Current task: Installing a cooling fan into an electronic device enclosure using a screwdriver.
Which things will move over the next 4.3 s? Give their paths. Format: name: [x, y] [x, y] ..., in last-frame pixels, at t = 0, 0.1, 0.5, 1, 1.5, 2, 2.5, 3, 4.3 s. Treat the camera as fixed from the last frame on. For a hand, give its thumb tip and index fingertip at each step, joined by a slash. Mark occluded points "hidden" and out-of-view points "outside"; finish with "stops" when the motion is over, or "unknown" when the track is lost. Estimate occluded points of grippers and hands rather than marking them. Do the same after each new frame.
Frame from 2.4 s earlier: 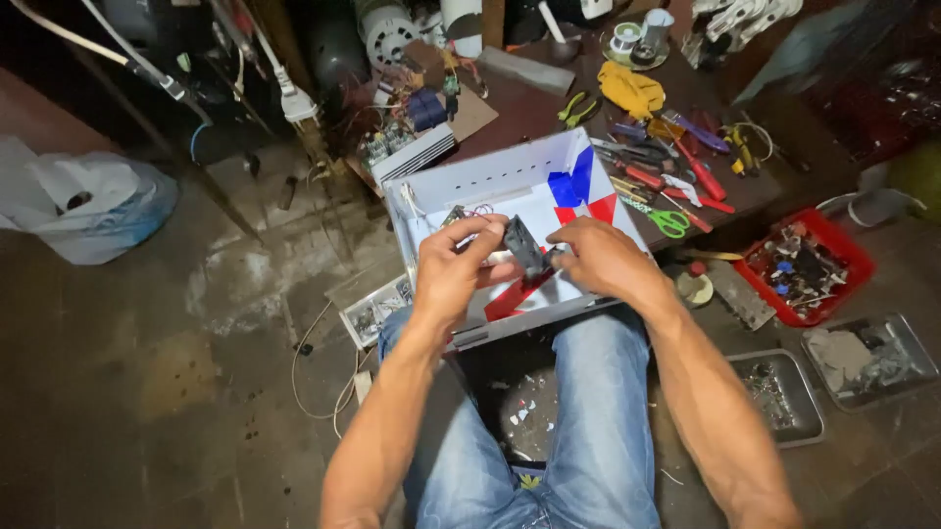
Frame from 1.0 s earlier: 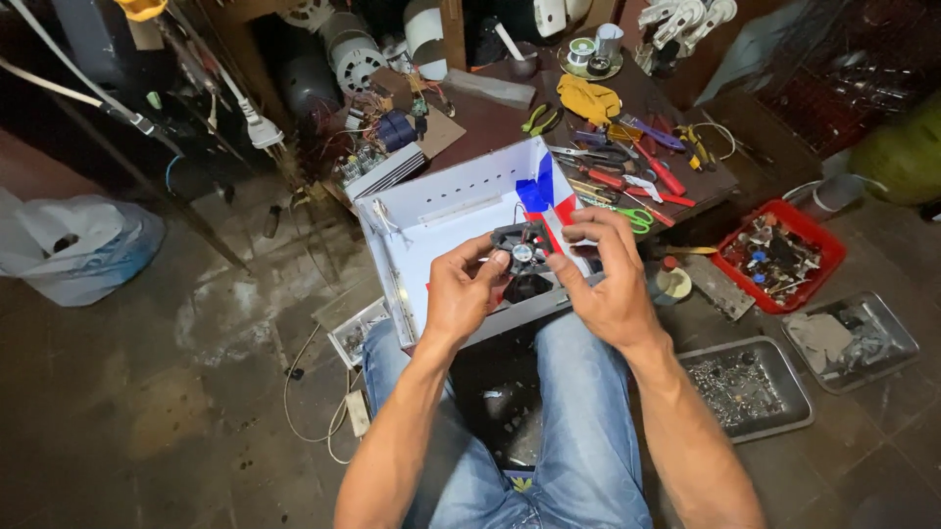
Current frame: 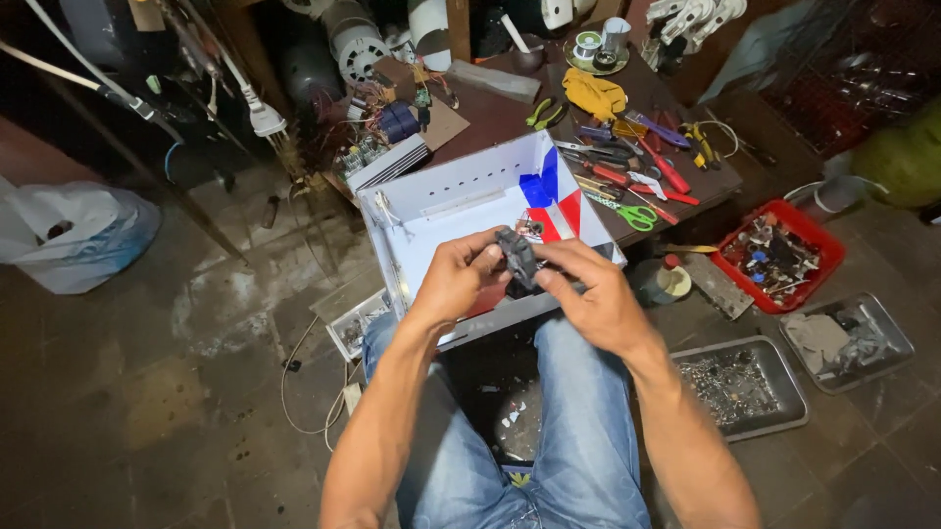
small black cooling fan: [516, 257] [512, 259] [483, 272] [454, 297] [444, 314] [441, 312] [443, 317] [451, 331] [453, 322]
left hand: [500, 245]/[508, 231] [494, 238]/[509, 231] [475, 287]/[492, 252] [445, 299]/[473, 273] [446, 304]/[450, 314] [446, 318]/[441, 304] [450, 351]/[395, 290] [446, 351]/[389, 312] [468, 348]/[443, 302]
right hand: [539, 273]/[528, 248] [528, 278]/[518, 251] [531, 279]/[521, 247] [532, 296]/[532, 279] [528, 297]/[527, 289] [474, 338]/[461, 310] [471, 330]/[466, 313] [480, 341]/[466, 314] [480, 336]/[460, 314]

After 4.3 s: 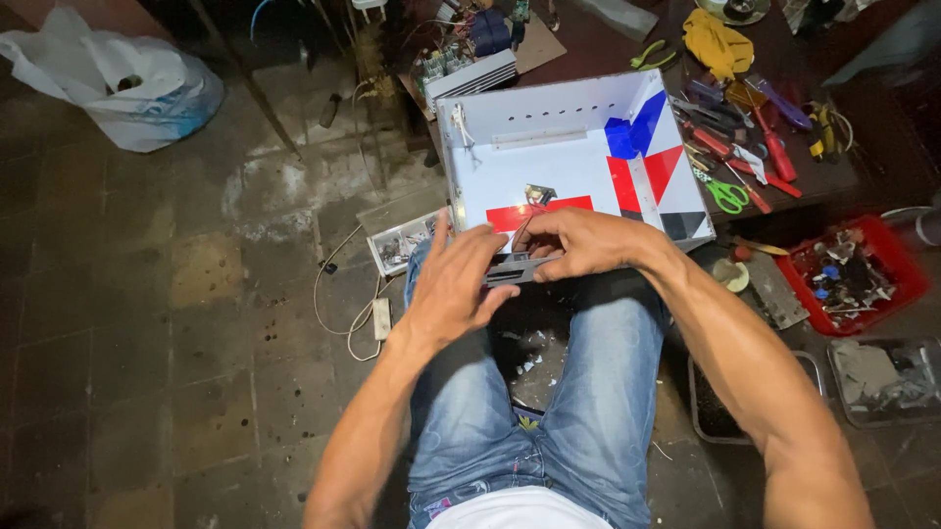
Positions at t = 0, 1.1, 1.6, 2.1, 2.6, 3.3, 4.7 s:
white enclosure with red and blue markings and an orange panel: [570, 172] [571, 173] [570, 170] [568, 173] [598, 194] [627, 196] [627, 203]
small black cooling fan: [510, 262] [513, 263] [502, 265] [504, 270] [499, 276] [493, 234] [493, 249]
left hand: [520, 291]/[506, 238] [496, 277]/[502, 261] [516, 304]/[503, 209] [486, 160]/[453, 167] [487, 187]/[457, 129] [492, 192]/[491, 100] [490, 260]/[487, 262]
right hand: [534, 282]/[517, 255] [543, 277]/[539, 263] [525, 277]/[524, 262] [526, 280]/[527, 271] [524, 304]/[518, 279] [512, 263]/[505, 245] [521, 363]/[498, 336]

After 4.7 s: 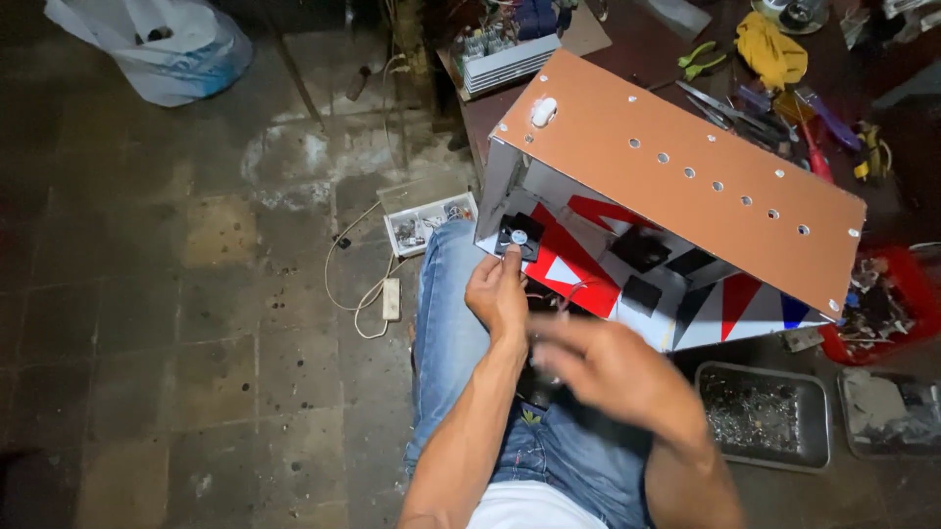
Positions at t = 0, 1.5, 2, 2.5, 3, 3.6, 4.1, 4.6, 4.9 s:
right hand: [541, 356]/[519, 326] [523, 253]/[539, 210] [522, 251]/[540, 207] [564, 229]/[569, 209] [534, 250]/[546, 205] [529, 253]/[543, 215] [527, 255]/[543, 217] [548, 243]/[547, 207] [545, 243]/[544, 211]

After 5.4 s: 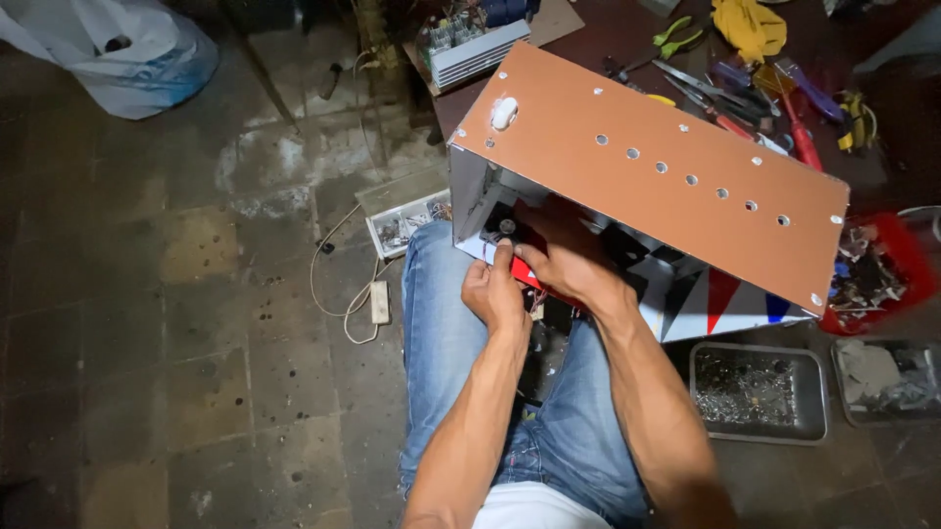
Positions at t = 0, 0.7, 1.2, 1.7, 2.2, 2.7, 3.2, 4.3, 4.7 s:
white enclosure with red and blue markings and an orange panel: [644, 191] [636, 199] [639, 199] [650, 186] [650, 186] [653, 174] [656, 179] stops
small black cooling fan: [506, 226] [506, 231] [504, 231] [506, 227] [506, 226] [561, 180] [580, 189] [562, 197] [520, 222]
left hand: [507, 245]/[505, 256] [489, 274]/[492, 273] [473, 205]/[475, 139] [486, 173]/[505, 129] [487, 166]/[504, 127] [495, 164]/[507, 134] [501, 169]/[511, 140] stops
right hand: [510, 249]/[512, 210] [511, 260]/[512, 229] [507, 258]/[508, 226] [517, 255]/[515, 226] [517, 255]/[514, 225] [599, 156]/[557, 177] [628, 157]/[573, 187] [594, 191]/[577, 197] [520, 246]/[533, 216]

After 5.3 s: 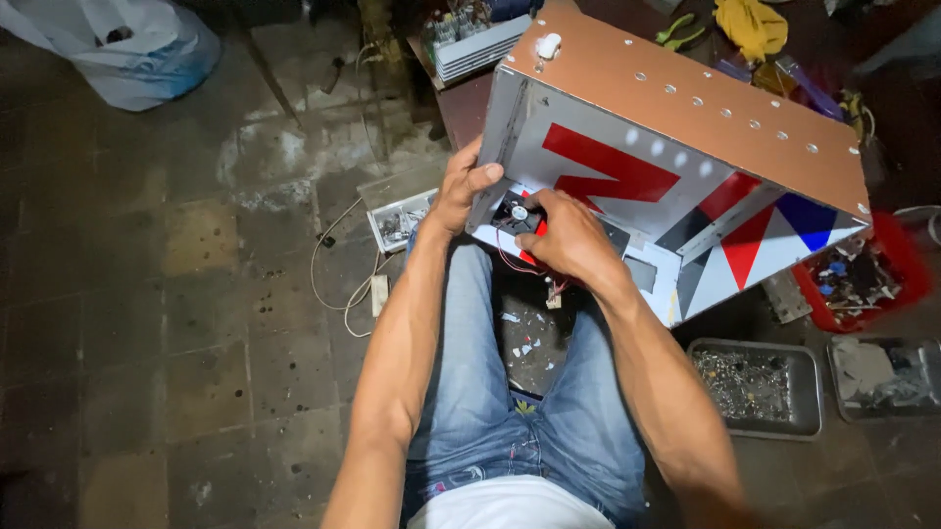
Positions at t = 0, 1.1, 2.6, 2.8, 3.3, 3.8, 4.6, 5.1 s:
white enclosure with red and blue markings and an orange panel: [662, 165] [647, 181] stops
small black cooling fan: [613, 238] [607, 244] [632, 264] [629, 265] [630, 260] [637, 268] [625, 275] [633, 269]
left hand: [503, 169]/[515, 134] [509, 212]/[503, 180] [494, 215]/[499, 187] [496, 215]/[500, 185] [496, 214]/[502, 182] [497, 215]/[504, 181] [496, 215]/[500, 186] [496, 215]/[501, 187]
right hand: [521, 243]/[528, 207] [614, 267]/[625, 238] [617, 227]/[644, 248] [616, 233]/[644, 255] [633, 280]/[623, 242] [634, 298]/[639, 252] [618, 297]/[616, 258] [630, 301]/[637, 241]

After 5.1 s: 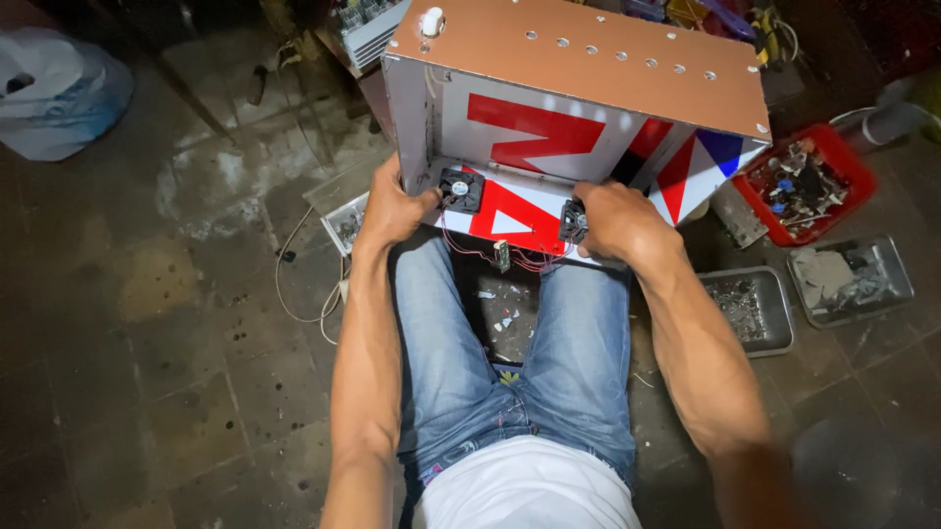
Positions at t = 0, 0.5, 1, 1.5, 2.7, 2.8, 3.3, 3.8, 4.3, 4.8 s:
left hand: [436, 195]/[434, 166] [435, 193]/[434, 163] [435, 193]/[435, 165] [437, 194]/[435, 163] [436, 194]/[434, 152] [435, 194]/[411, 131] [437, 243]/[459, 205] [449, 223]/[467, 198] stops
right hand: [580, 254]/[577, 194] [586, 254]/[590, 210] [596, 248]/[592, 206] [585, 247]/[594, 209] [587, 248]/[596, 220] [585, 249]/[595, 222] [588, 246]/[588, 213] stops

